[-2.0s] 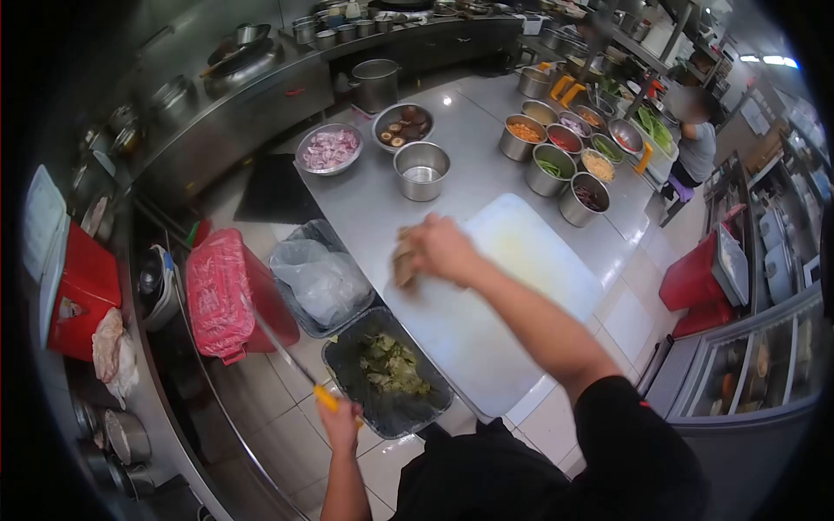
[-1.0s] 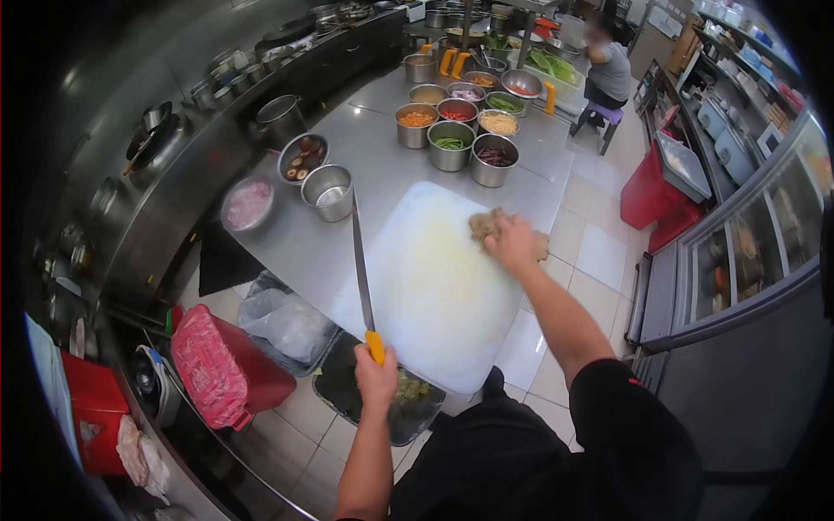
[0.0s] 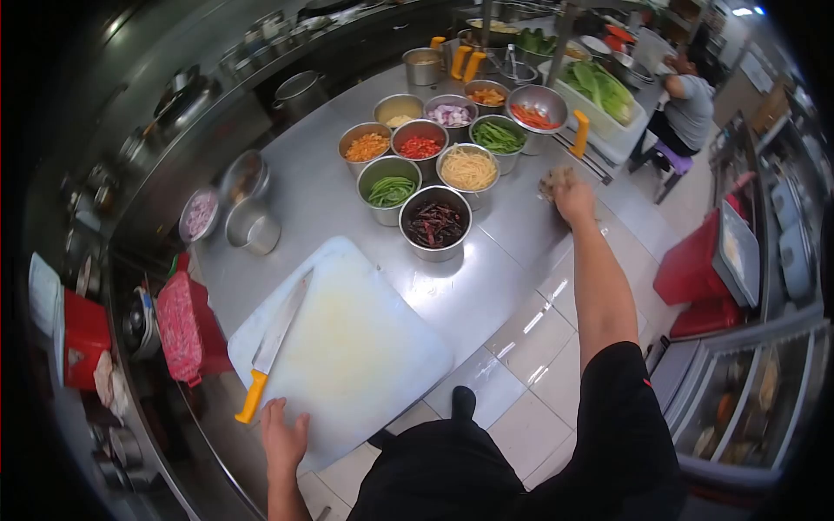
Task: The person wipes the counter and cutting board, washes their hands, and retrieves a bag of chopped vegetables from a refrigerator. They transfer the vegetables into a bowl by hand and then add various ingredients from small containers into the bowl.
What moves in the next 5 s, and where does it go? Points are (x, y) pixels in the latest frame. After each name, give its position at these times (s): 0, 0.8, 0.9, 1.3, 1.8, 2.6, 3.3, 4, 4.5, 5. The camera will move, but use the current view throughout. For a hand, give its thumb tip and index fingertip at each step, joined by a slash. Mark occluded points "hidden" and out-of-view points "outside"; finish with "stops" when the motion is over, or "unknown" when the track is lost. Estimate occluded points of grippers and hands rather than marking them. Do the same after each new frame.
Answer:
chef's knife with yellow handle: (274, 345) (276, 336) (279, 333) (235, 368) (210, 435) (228, 477) (217, 387) (293, 324) (295, 316) (295, 316)
brown wiping cloth: (558, 186) (481, 351) (424, 335) (223, 395) (205, 431) (267, 269) (273, 348) (300, 384) stops
steel bowl of mushrooms: (244, 177) (244, 177) (244, 177) (244, 177) (244, 177) (244, 177) (244, 177) (244, 180) (265, 171) (304, 124)
steel bowl of chopped leafy greens: hidden hidden hidden hidden hidden hidden hidden hidden (261, 196) (272, 181)
left hand: (304, 421)/(282, 403) (264, 391)/(242, 377) (265, 387)/(247, 371) (229, 433)/(219, 430) (209, 463)/(212, 462) (239, 506)/(238, 504) (212, 446)/(201, 425) (257, 362)/(258, 340) (210, 256)/(213, 252) (252, 190)/(248, 193)
right hand: (558, 187)/(566, 181) (474, 369)/(457, 355) (409, 364)/(392, 339) (216, 419)/(205, 405) (195, 445)/(178, 433) (252, 286)/(262, 273) (244, 369)/(255, 345) (262, 176)/(277, 176) (285, 161)/(287, 162) (345, 117)/(341, 116)

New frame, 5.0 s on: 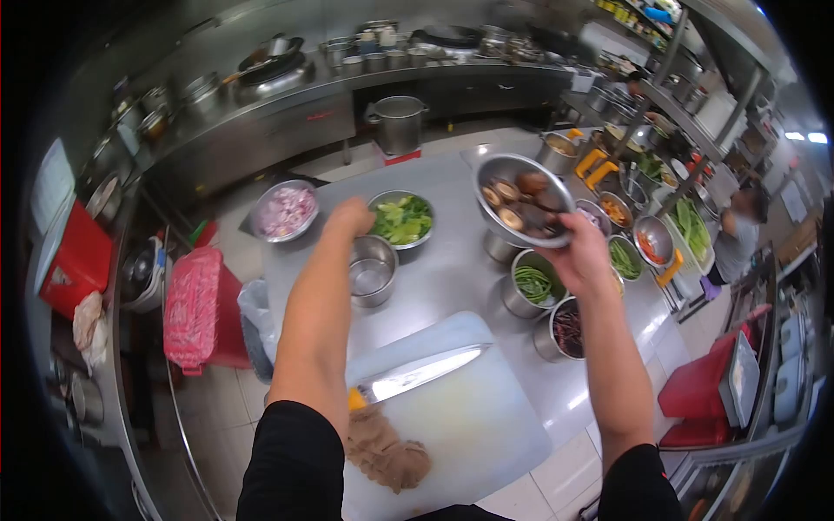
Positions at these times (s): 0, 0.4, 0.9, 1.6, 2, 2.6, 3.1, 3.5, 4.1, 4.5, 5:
steel bowl of mushrooms: (524, 201) (678, 314) (651, 312) (642, 323) stops
steel bowl of chopped leafy greens: (400, 219) (410, 189) (595, 400) (611, 370) stops
left hand: (372, 218)/(360, 217) (373, 182)/(370, 177) (567, 390)/(555, 385) (592, 382)/(582, 381) (300, 403)/(296, 387) (246, 507)/(234, 495) outside unknown
right hand: (563, 214)/(550, 207) (689, 336)/(684, 332) (656, 328)/(646, 330) (654, 349)/(642, 354) (556, 473)/(557, 470) (255, 468)/(259, 443) (153, 449)/(155, 436) (113, 488)/(110, 477) unknown

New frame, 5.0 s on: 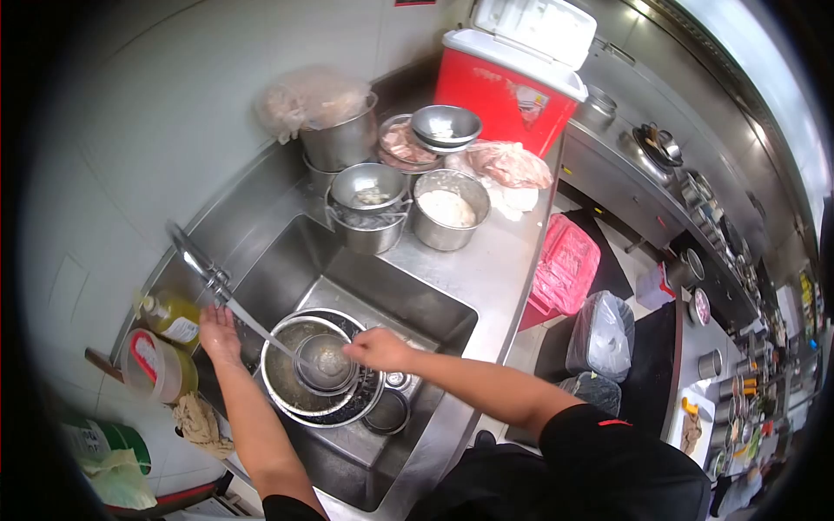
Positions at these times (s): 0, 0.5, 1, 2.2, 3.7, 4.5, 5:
brown wiping cloth: (692, 431) (692, 431) (692, 431) (692, 431) (702, 438) (718, 359) (695, 297)
steel bowl of chopped red onion: (700, 307) (700, 307) (700, 307) (736, 345) (741, 356) stops
empty round steel container: (709, 365) (709, 365) (709, 365) (709, 365) (712, 311) (645, 233) (668, 232)
left hand: (202, 309)/(207, 305) (282, 307)/(268, 299) (639, 289)/(632, 283) (734, 338)/(733, 342) (704, 313)/(703, 305) (634, 231)/(631, 230) (656, 231)/(653, 229)
right hand: (346, 351)/(353, 352) (590, 343)/(593, 344) (672, 354)/(673, 356) (682, 348)/(695, 347) (707, 445)/(705, 450) (719, 351)/(726, 358) (692, 301)/(696, 294)

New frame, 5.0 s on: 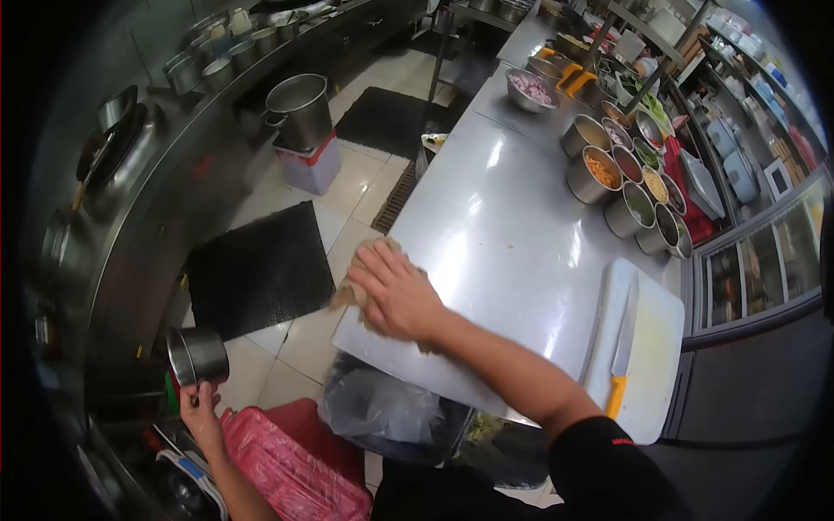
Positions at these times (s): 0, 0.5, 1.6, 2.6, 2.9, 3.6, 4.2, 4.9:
brown wiping cloth: (371, 280) (508, 227) (558, 266) (582, 246) (538, 376) (563, 370) stops
empty round steel container: (198, 356) (223, 428) (315, 365) (447, 321) (515, 306) (559, 316) stops
red bin with plastic-wrapped lid: (293, 464) (293, 464) (293, 464) (293, 464) (293, 464) (293, 464) (290, 462) (365, 502)
left hand: (203, 384)/(202, 390) (235, 458)/(229, 461) (302, 410)/(292, 406) (429, 366)/(422, 344) (507, 350)/(496, 335) outside (343, 503)/(348, 484) outside
right hand: (378, 301)/(363, 274) (497, 262)/(509, 230) (572, 279)/(581, 270) (573, 282)/(575, 265) (518, 434)/(523, 413) (525, 500)/(534, 476) (489, 511)/(487, 494) (545, 502)/(539, 487)

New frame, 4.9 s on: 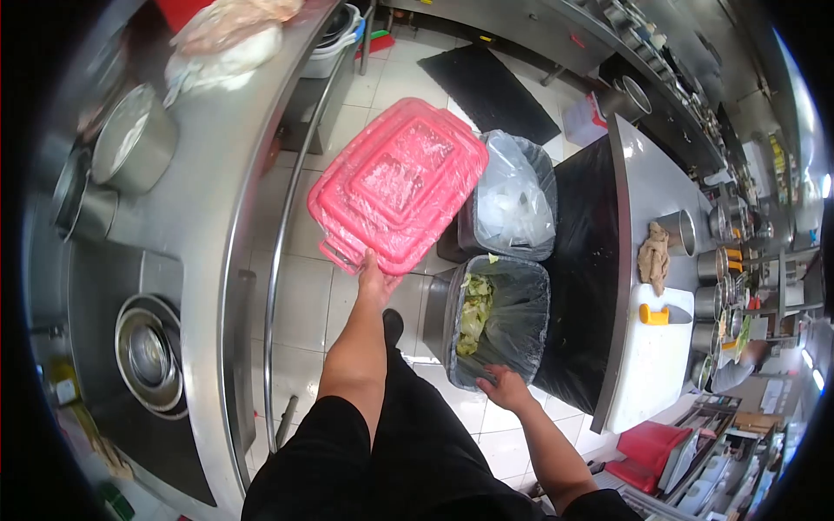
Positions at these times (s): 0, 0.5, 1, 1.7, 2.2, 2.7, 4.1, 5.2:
red bin with plastic-wrapped lid: (397, 185) (378, 310) (384, 404) (375, 437) (375, 464) (351, 489) (222, 500) hidden
left hand: (368, 246)/(377, 251) (357, 389)/(375, 381) (376, 486)/(387, 472) outside outside/(383, 515) outside outside unknown
right hand: (477, 382)/(488, 368) (451, 381)/(457, 365) (431, 386)/(446, 348) (430, 450)/(435, 439) (427, 462)/(434, 448) (402, 502)/(411, 488) (317, 518)/(325, 509) unknown

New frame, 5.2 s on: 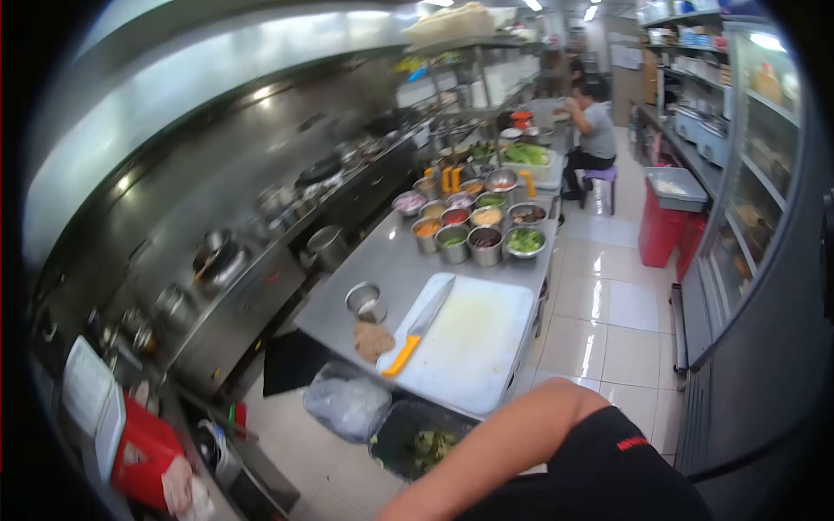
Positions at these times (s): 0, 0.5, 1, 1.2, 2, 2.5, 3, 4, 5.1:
chef's knife with yellow handle: (421, 326) (421, 326) (421, 326) (421, 326) (428, 323) (374, 350) (344, 453) (324, 472) (346, 442)
brown wiping cloth: (373, 341) (373, 341) (376, 341) (374, 338) (492, 313) (448, 328) (354, 360) (326, 411) (610, 427)

